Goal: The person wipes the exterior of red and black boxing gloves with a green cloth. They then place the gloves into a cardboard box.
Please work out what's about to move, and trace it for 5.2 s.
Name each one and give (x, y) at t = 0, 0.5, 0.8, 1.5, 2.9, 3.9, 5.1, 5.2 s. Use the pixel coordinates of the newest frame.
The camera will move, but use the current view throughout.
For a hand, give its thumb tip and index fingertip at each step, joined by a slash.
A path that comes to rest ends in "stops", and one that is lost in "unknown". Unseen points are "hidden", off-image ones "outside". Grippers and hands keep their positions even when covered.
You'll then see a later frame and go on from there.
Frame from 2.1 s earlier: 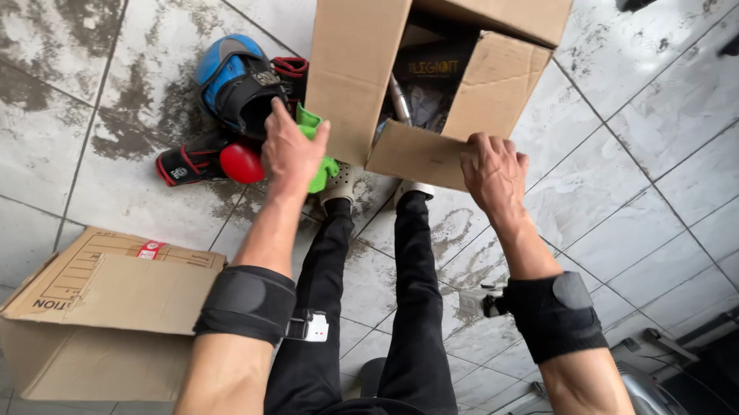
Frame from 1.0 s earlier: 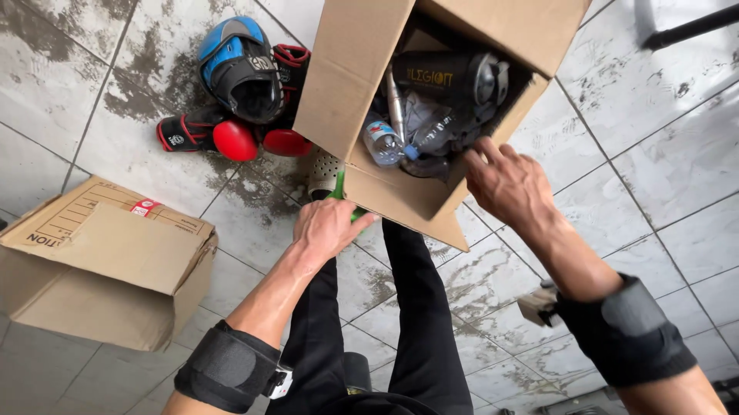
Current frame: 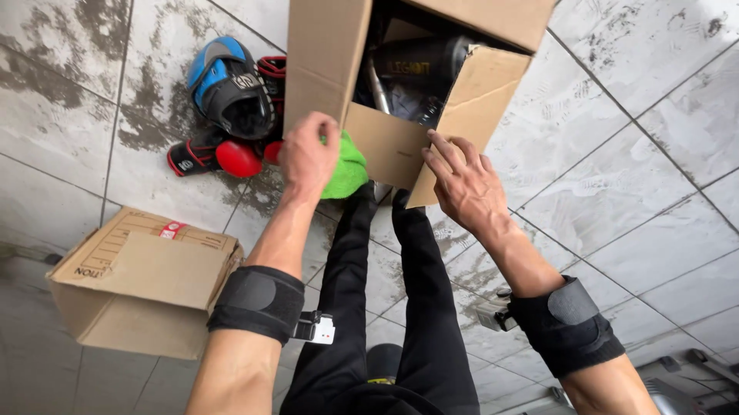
open cardboard box with bottles inside: (410, 86) (399, 80) (419, 79) (436, 79) (426, 85) (395, 90) stops
green cloth: (344, 171) (309, 165) (313, 196) (380, 192) (334, 183) (289, 155) (293, 158) (299, 161)
left hand: (333, 123)/(330, 121) (280, 117)/(284, 127) (322, 175)/(305, 165) (400, 153)/(409, 127) (342, 135)/(341, 85) (277, 95)/(281, 68) (284, 101)/(281, 76) (293, 105)/(292, 80)
right hand: (440, 185)/(424, 154) (432, 166)/(425, 151) (454, 184)/(450, 171) (447, 170)/(443, 145) (552, 49)/(558, 45) (482, 89)/(515, 76) (460, 104)/(467, 91) (466, 104)/(462, 96)

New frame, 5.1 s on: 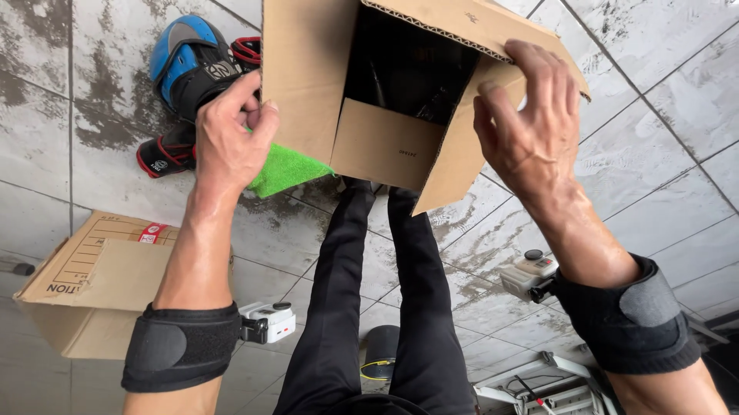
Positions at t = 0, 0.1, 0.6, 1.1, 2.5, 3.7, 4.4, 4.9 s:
open cardboard box with bottles inside: (398, 92) (404, 92) (415, 95) (419, 92) (427, 112) (425, 117) (428, 120) (436, 127)
green cloth: (285, 171) (293, 175) (279, 165) (296, 171) (274, 166) (191, 182) (273, 187) (348, 235)
left hand: (269, 104)/(263, 73) (281, 109)/(277, 78) (377, 182)/(374, 156) (374, 123)/(375, 112) (319, 191)/(296, 188) (255, 141)/(231, 128) (331, 199)/(317, 184) (329, 203)/(318, 173)
right hand: (480, 101)/(492, 88) (486, 100)/(482, 91) (497, 107)/(488, 92) (523, 90)/(517, 69) (473, 220)/(480, 209) (465, 246)/(466, 231) stops

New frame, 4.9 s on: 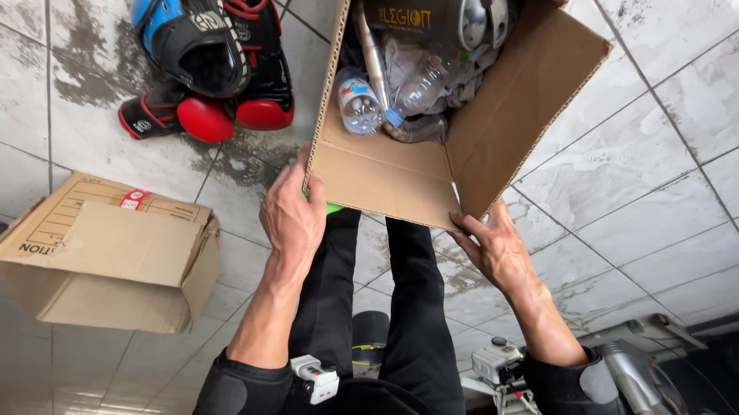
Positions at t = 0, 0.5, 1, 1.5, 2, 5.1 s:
open cardboard box with bottles inside: (433, 98) (436, 97) (446, 100) (443, 102) (446, 92) (441, 81)
green cloth: (331, 207) (335, 213) (334, 204) (299, 126) (298, 101) hidden
left hand: (313, 172)/(303, 139) (320, 173)/(311, 138) (366, 214)/(343, 155) (356, 198)/(343, 177) (361, 174)/(334, 156) unknown
right hand: (455, 235)/(455, 216) (459, 236)/(459, 216) (460, 234)/(462, 211) (472, 232)/(474, 212) (465, 219)/(472, 211) (458, 205)/(483, 203)

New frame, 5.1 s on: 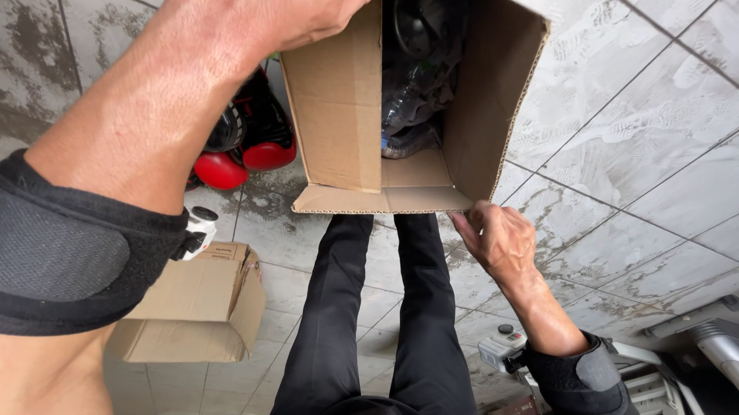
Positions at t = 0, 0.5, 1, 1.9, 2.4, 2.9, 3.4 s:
right hand: (453, 217)/(478, 211) (453, 213)/(465, 200) (451, 215)/(455, 203) (448, 216)/(451, 202) (449, 217)/(463, 198) (449, 214)/(487, 185) (450, 212)/(490, 177)

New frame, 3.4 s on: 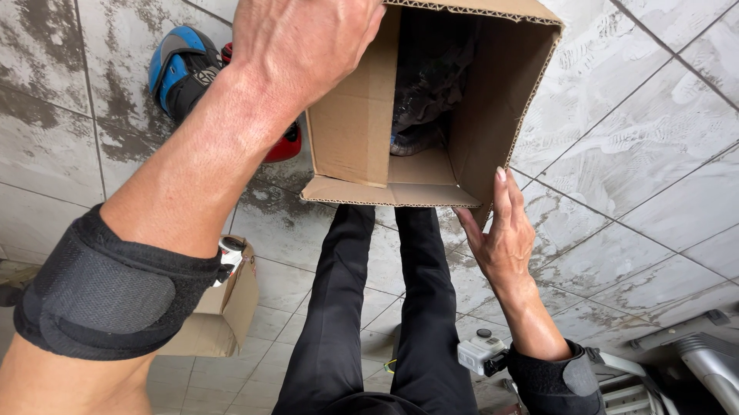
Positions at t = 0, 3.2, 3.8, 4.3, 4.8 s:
open cardboard box with bottles inside: (420, 98) (419, 126) (423, 113) (424, 102) (428, 105)
green cloth: hidden hidden (316, 65) (336, 54) (360, 41)
left hand: outside/(346, 16) (287, 98)/(266, 100) (287, 95)/(263, 93) unknown
right hand: (459, 208)/(503, 173) (466, 208)/(470, 191) stops

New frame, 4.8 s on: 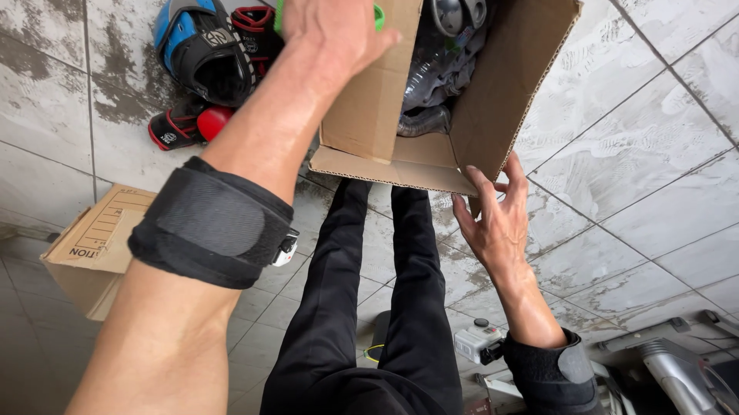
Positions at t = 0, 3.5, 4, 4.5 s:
open cardboard box with bottles inside: (436, 86) (401, 77) (389, 82) (400, 95)
right hand: (457, 198)/(471, 167) (455, 189)/(447, 172) (445, 218)/(434, 196) (447, 222)/(435, 201)

